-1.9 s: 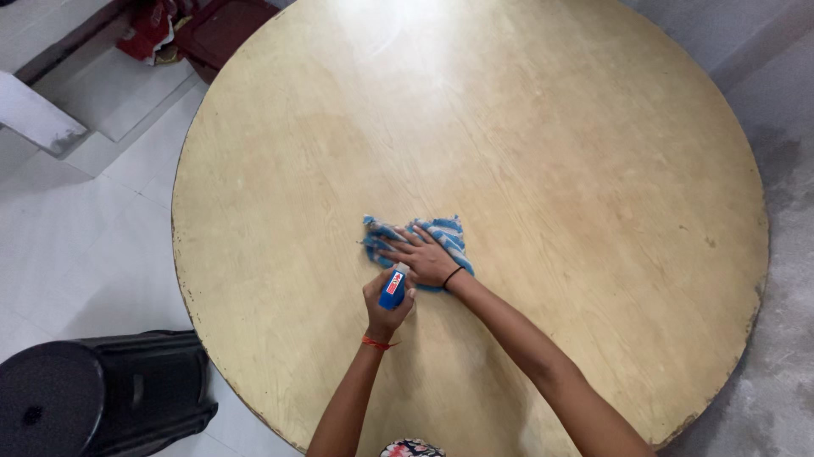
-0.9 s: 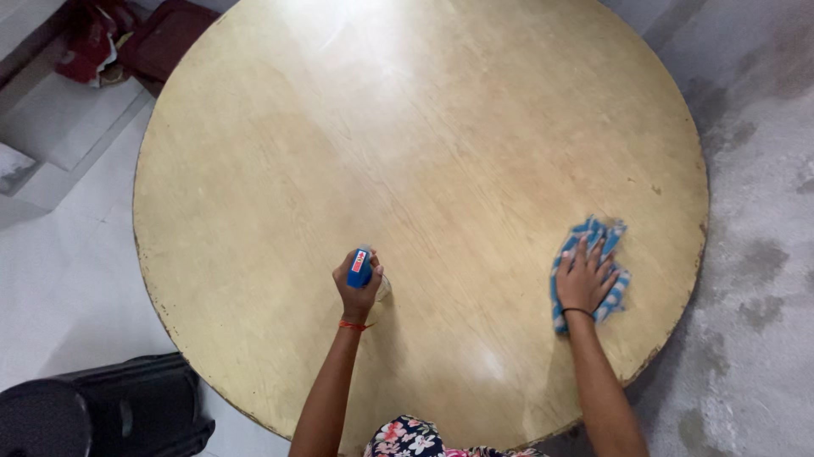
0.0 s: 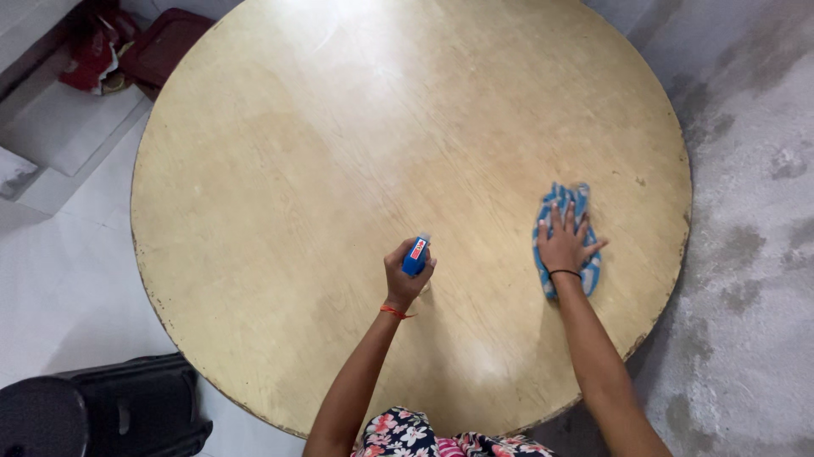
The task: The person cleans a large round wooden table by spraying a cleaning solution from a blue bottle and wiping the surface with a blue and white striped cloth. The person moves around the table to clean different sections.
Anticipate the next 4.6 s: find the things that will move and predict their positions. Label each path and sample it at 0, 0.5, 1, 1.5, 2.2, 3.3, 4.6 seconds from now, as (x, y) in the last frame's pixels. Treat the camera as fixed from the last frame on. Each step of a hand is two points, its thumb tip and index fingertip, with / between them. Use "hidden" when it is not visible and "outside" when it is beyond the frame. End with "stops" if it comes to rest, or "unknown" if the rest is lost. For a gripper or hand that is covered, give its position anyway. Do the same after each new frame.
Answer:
spray bottle with blue head: (416, 258) (481, 274) (509, 284) (525, 270) (528, 251) (507, 288) (543, 299)
blue and white striped cloth: (566, 239) (548, 324) (590, 283) (565, 298) (537, 209) (630, 312) (612, 331)
left hand: (433, 258)/(426, 243) (496, 278)/(493, 259) (524, 290)/(524, 270) (539, 277)/(534, 255) (541, 257)/(535, 234) (527, 292)/(523, 274) (555, 312)/(544, 299)
right hand: (543, 225)/(556, 204) (517, 307)/(535, 283) (565, 267)/(580, 247) (525, 286)/(534, 262) (510, 207)/(508, 185) (607, 291)/(624, 274) (588, 310)/(603, 293)

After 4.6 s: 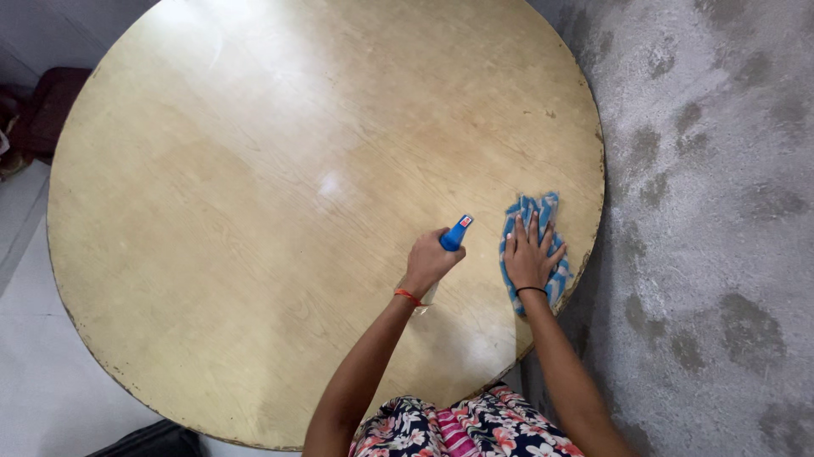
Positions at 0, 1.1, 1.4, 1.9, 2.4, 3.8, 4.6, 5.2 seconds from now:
spray bottle with blue head: (450, 241) (457, 222) (414, 222) (359, 258) (358, 267) (346, 264) (345, 268) (346, 271)
blue and white striped cloth: (534, 250) (531, 252) (533, 254) (489, 299) (451, 234) (506, 223) (437, 249) (493, 283)
left hand: (462, 249)/(453, 240) (476, 225)/(463, 226) (434, 221)/(425, 214) (376, 247)/(369, 245) (376, 256)/(368, 250) (364, 259)/(355, 246) (361, 260)/(354, 249) (365, 264)/(356, 254)
right hand: (509, 238)/(519, 218) (508, 240)/(518, 219) (509, 239)/(520, 219) (456, 296)/(466, 266) (423, 232)/(421, 208) (476, 213)/(488, 189) (406, 254)/(403, 228) (457, 273)/(469, 246)

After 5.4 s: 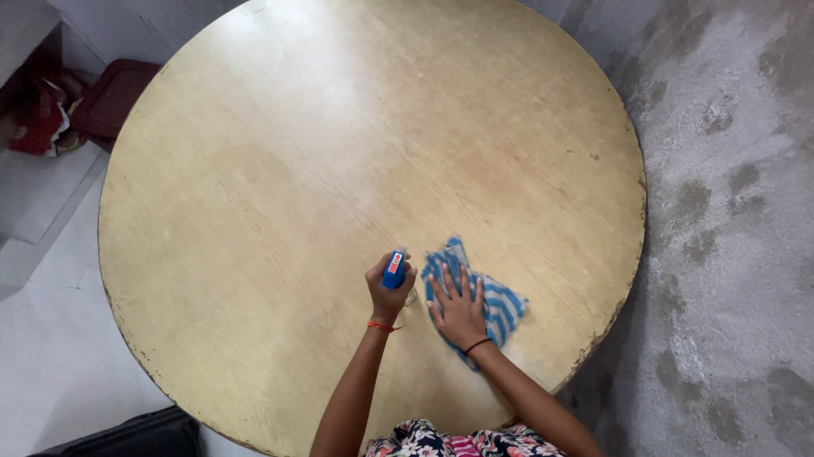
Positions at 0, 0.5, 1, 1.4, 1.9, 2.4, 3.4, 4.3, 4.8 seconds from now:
spray bottle with blue head: (396, 270) (421, 261) (436, 237) (432, 230) (426, 236) (357, 273) (273, 328) stops
blue and white striped cloth: (472, 301) (554, 270) (485, 227) (525, 169) (587, 223) (503, 245) (467, 284) (416, 327) (425, 355)
left hand: (413, 268)/(405, 255) (440, 259)/(435, 248) (454, 236)/(448, 223) (448, 231)/(445, 215) (442, 233)/(438, 226) (374, 265)/(371, 257) (290, 316)/(286, 310) stops
right hand: (432, 304)/(434, 274) (524, 255)/(539, 232) (451, 226)/(450, 202) (500, 159)/(507, 138) (566, 206)/(583, 190) (470, 236)/(481, 212) (437, 285)/(436, 258) (390, 339)/(384, 311) (391, 363)/(392, 332)

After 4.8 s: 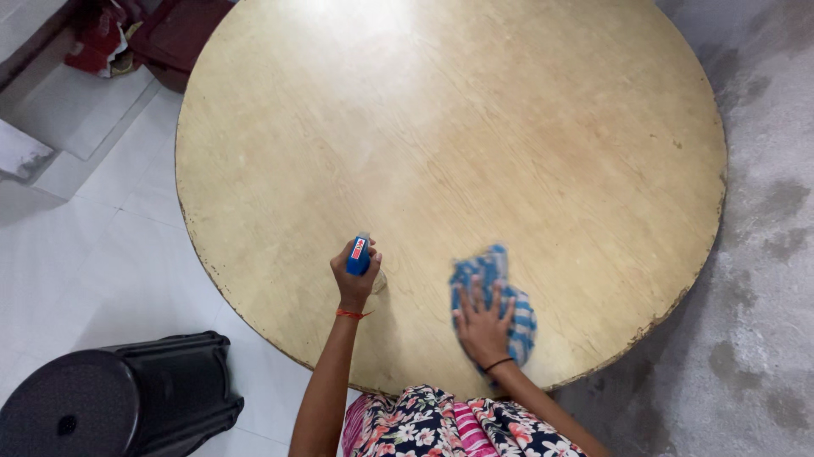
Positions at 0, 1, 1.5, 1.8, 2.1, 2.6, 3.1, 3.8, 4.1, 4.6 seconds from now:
spray bottle with blue head: (360, 256) (449, 245) (460, 246) (463, 249) (469, 246) (472, 244) (484, 239) (570, 239) (628, 256) (663, 251)
blue and white striped cloth: (492, 308) (543, 302) (493, 211) (555, 184) (644, 221) (625, 321) (674, 288) (640, 331) (648, 330) (700, 287)
left hand: (377, 252)/(372, 244) (468, 246)/(463, 234) (478, 249)/(472, 235) (480, 247)/(478, 232) (486, 245)/(483, 232) (492, 245)/(490, 234) (501, 243)/(499, 228) (588, 247)/(590, 232) (644, 266)/(648, 248) (679, 263)/(684, 242)
right hand: (457, 311)/(462, 282) (500, 289)/(513, 263) (463, 213)/(461, 189) (529, 175)/(536, 152) (625, 201)/(644, 187) (607, 296)/(638, 293) (680, 256)/(713, 265) (646, 308)/(682, 315) (653, 308)/(691, 314) (699, 262)/(728, 258)

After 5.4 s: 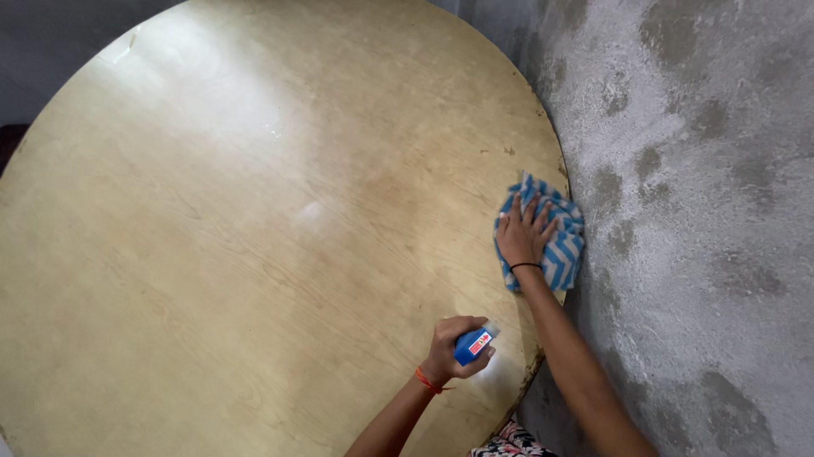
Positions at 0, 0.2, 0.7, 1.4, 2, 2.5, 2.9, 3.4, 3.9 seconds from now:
spray bottle with blue head: (473, 345) (455, 351) (366, 353) (339, 345) (239, 389) (254, 378) (245, 390) (242, 390) (185, 414)
blue and white striped cloth: (539, 236) (501, 263) (422, 243) (549, 282) (523, 385) outside outside (487, 421) (371, 432)
left hand: (489, 351)/(485, 327) (474, 348)/(473, 334) (383, 343)/(379, 330) (357, 336)/(352, 326) (260, 378)/(256, 371) (274, 373)/(272, 364) (266, 384)/(262, 376) (263, 385)/(259, 376) (206, 406)/(204, 397)
right hand: (503, 218)/(520, 195) (454, 267)/(454, 238) (391, 267)/(377, 248) (524, 257)/(543, 239) (529, 359)/(553, 360) (462, 436)/(495, 442) (449, 445)/(483, 448) (486, 401)/(516, 391) (324, 414)/(336, 386)

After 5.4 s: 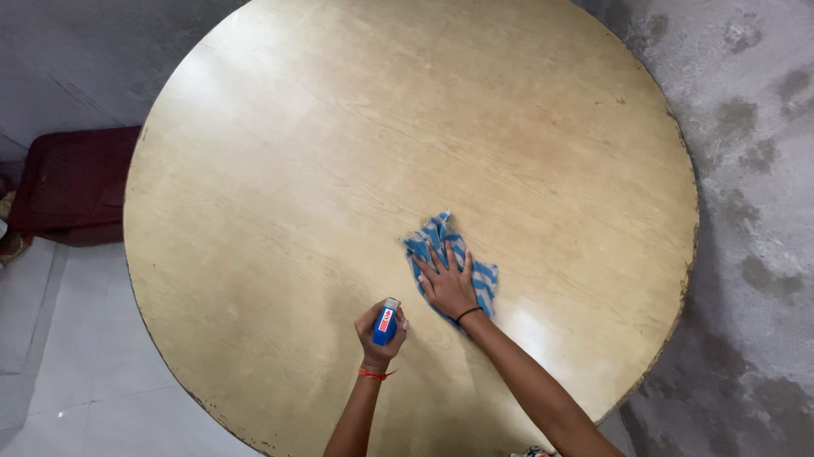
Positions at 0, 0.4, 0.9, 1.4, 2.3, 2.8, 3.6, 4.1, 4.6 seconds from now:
spray bottle with blue head: (385, 324) (396, 299) (398, 298) (390, 315) (336, 395) (405, 403) (335, 421) (227, 347) (211, 326)
blue and white striped cloth: (449, 268) (465, 195) (589, 224) (594, 329) (418, 401) (550, 392) (460, 427) (361, 317) (378, 244)
left hand: (402, 318)/(397, 303) (412, 293)/(407, 278) (412, 292)/(408, 278) (407, 309)/(403, 298) (358, 389)/(353, 375) (421, 405)/(418, 385) (355, 417)/(351, 399) (245, 342)/(243, 329) (229, 320)/(224, 305)
right hand: (421, 280)/(415, 256) (437, 196)/(433, 175) (564, 209)/(576, 191) (567, 303)/(586, 284) (387, 421)/(382, 394) (518, 387)/(524, 358) (426, 413)/(439, 385) (329, 326)/(330, 297) (349, 234)/(360, 211)

